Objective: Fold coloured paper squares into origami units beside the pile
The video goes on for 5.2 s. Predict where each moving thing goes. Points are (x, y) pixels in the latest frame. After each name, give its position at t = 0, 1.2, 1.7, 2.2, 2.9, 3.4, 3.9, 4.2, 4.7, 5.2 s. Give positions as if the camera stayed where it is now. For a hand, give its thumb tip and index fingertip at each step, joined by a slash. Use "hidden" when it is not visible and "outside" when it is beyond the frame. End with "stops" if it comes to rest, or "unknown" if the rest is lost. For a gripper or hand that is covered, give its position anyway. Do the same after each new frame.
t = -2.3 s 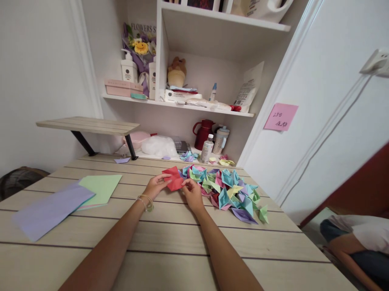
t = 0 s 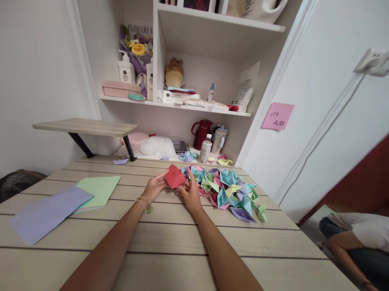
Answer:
red origami paper: (174, 177) (173, 178) (173, 183) (174, 187) (176, 192) (171, 191) (174, 185) (173, 181) (175, 181) (174, 187)
left hand: (170, 183)/(169, 170) (170, 182)/(167, 174) (170, 181)/(171, 180) (172, 183)/(173, 180) (171, 183)/(171, 178) (170, 182)/(168, 178) (170, 183)/(171, 178) (170, 183)/(170, 175) (170, 183)/(171, 177) (171, 182)/(171, 182)
right hand: (178, 187)/(187, 170) (180, 184)/(178, 182) (182, 182)/(177, 188) (180, 185)/(179, 182) (180, 188)/(177, 183) (178, 194)/(174, 187) (180, 187)/(177, 179) (180, 186)/(178, 179) (182, 185)/(180, 179) (181, 184)/(180, 184)

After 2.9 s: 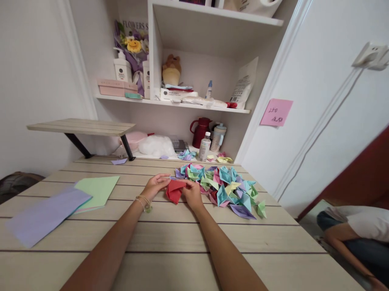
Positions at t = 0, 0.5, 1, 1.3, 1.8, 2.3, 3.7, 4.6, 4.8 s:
red origami paper: (175, 191) (170, 190) (174, 183) (173, 180) (174, 180) (173, 186) (177, 182) (174, 183) (171, 180)
right hand: (179, 187)/(176, 181) (178, 192)/(173, 186) (180, 186)/(176, 178) (179, 184)/(177, 178) (181, 184)/(179, 178) (180, 182)/(179, 183) (182, 182)/(183, 177) (180, 184)/(179, 180) (177, 187)/(177, 179)

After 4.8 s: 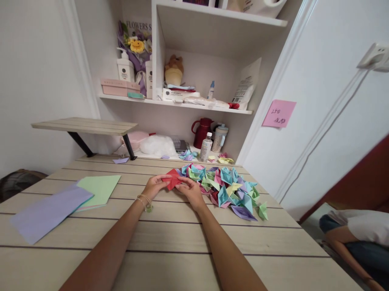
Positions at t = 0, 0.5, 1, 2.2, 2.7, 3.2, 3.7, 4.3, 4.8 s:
red origami paper: (172, 179) (174, 186) (174, 189) (176, 175) (175, 182) (175, 185) (175, 182) (176, 183) (177, 188)
left hand: (170, 184)/(172, 178) (174, 188)/(173, 182) (175, 192)/(172, 185) (173, 182)/(173, 180) (173, 184)/(172, 178) (172, 181)/(169, 179) (171, 182)/(171, 178) (175, 188)/(173, 185) (173, 184)/(172, 183)
right hand: (178, 187)/(178, 179) (181, 182)/(180, 182) (178, 186)/(180, 179) (179, 184)/(178, 181) (179, 187)/(178, 179) (181, 183)/(178, 181) (181, 187)/(177, 181) (181, 183)/(182, 181) (183, 179)/(180, 177)

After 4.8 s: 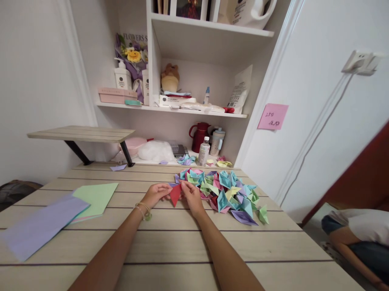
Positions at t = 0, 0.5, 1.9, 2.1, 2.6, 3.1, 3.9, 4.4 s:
left hand: (172, 191)/(171, 190) (170, 189)/(169, 187) (176, 194)/(172, 191) (176, 195)/(172, 190) (176, 195)/(176, 189) (175, 191)/(174, 190) (175, 195)/(174, 190) (177, 199)/(176, 190)
right hand: (182, 185)/(178, 183) (178, 189)/(175, 188) (177, 193)/(175, 192) (177, 194)/(174, 191) (179, 193)/(177, 187) (181, 193)/(176, 188) (180, 192)/(176, 189) (181, 192)/(180, 191)

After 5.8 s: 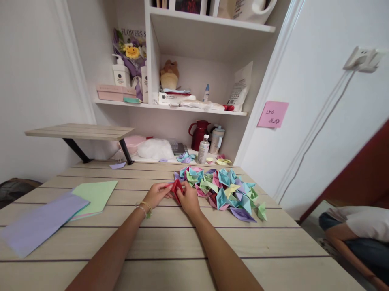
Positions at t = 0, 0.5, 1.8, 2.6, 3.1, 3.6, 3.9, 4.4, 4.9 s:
red origami paper: (177, 189) (178, 188) (172, 186) (174, 198) (174, 182) (173, 185) (172, 186) (172, 190) (172, 193)
left hand: (172, 188)/(174, 188) (176, 194)/(175, 189) (170, 187)/(171, 183) (175, 193)/(174, 191) (170, 185)/(166, 185) (173, 188)/(172, 186) (170, 185)/(169, 187) (173, 191)/(172, 185) (173, 189)/(170, 191)

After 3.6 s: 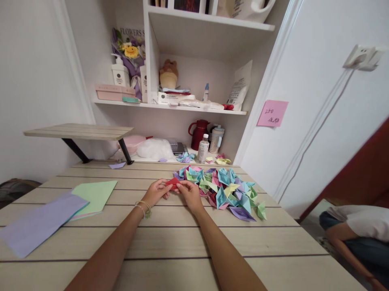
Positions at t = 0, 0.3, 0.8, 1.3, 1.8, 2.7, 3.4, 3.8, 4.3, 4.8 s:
red origami paper: (173, 184) (172, 186) (172, 190) (171, 192) (172, 188) (173, 191) (172, 192) (171, 190) (170, 192) (168, 192)
right hand: (178, 186)/(177, 184) (178, 186)/(176, 186) (178, 187)/(179, 181) (176, 187)/(176, 182) (176, 187)/(175, 184) (178, 190)/(174, 187) (174, 190)/(174, 189) (177, 187)/(175, 184) (176, 190)/(173, 190) (174, 192)/(172, 193)

